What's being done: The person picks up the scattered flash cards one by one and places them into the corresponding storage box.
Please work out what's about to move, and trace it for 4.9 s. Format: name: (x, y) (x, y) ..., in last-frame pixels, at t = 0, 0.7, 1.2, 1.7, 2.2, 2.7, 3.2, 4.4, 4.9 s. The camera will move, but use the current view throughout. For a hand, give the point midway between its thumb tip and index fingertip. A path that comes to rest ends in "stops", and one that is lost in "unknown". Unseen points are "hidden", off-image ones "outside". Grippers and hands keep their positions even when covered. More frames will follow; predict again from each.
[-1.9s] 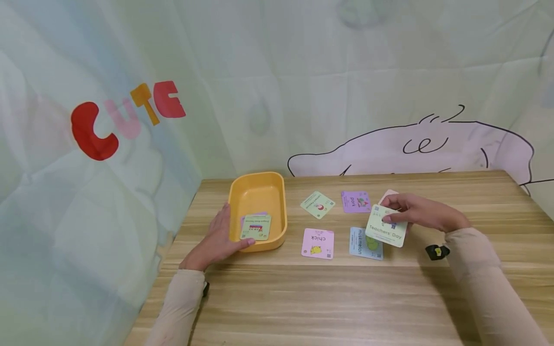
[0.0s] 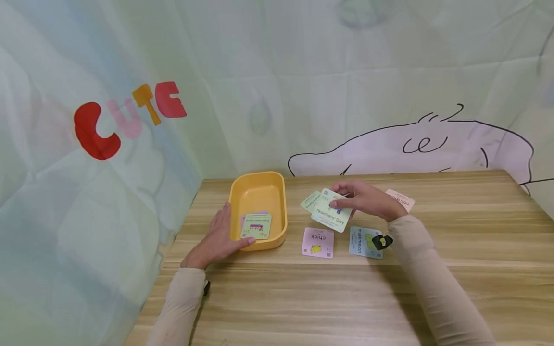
green Teachers' Day flash card: (332, 210) (314, 210) (301, 209) (292, 209) (284, 210) (280, 211) (276, 212) (266, 215) (266, 214)
right hand: (318, 202) (300, 202) (289, 201) (280, 201) (273, 203) (269, 203) (266, 204) (256, 208) (256, 207)

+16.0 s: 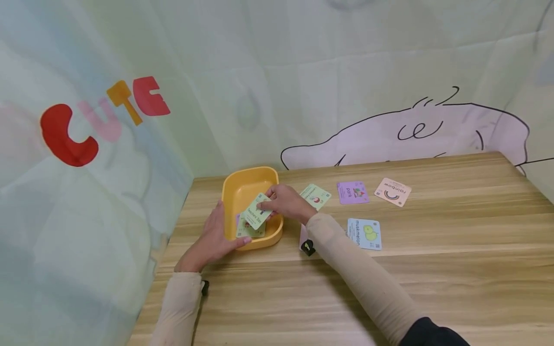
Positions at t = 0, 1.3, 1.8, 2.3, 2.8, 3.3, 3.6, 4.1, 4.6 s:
green Teachers' Day flash card: (258, 211) (258, 212) (254, 223) stops
right hand: (251, 204) (250, 204) (251, 204) (251, 203) (260, 208) (288, 203) (303, 199) (335, 190) (360, 185)

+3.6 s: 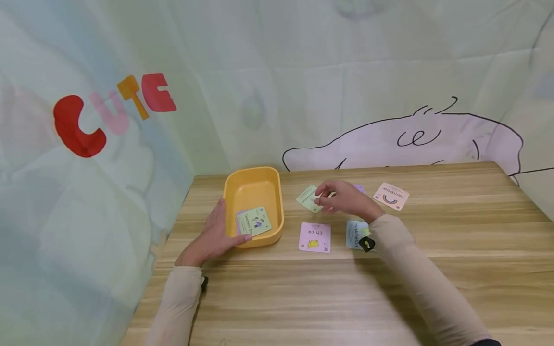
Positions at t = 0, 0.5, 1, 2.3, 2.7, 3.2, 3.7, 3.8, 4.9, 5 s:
right hand: (304, 200) (335, 192) (360, 188) (375, 192) (375, 193) (375, 193) (377, 194) (379, 194) (378, 185) (377, 185)

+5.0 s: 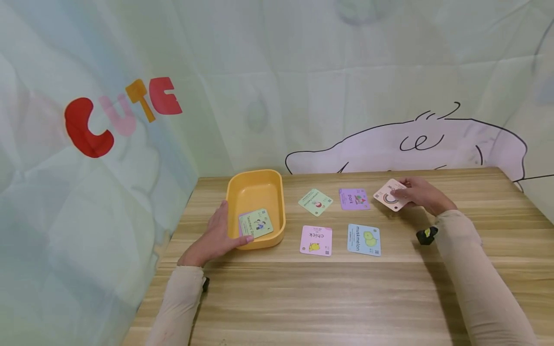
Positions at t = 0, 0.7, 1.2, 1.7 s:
pale pink rainbow flash card: (392, 195) (382, 193) (372, 191) (362, 191)
right hand: (379, 189) (369, 188) (359, 186) (349, 185)

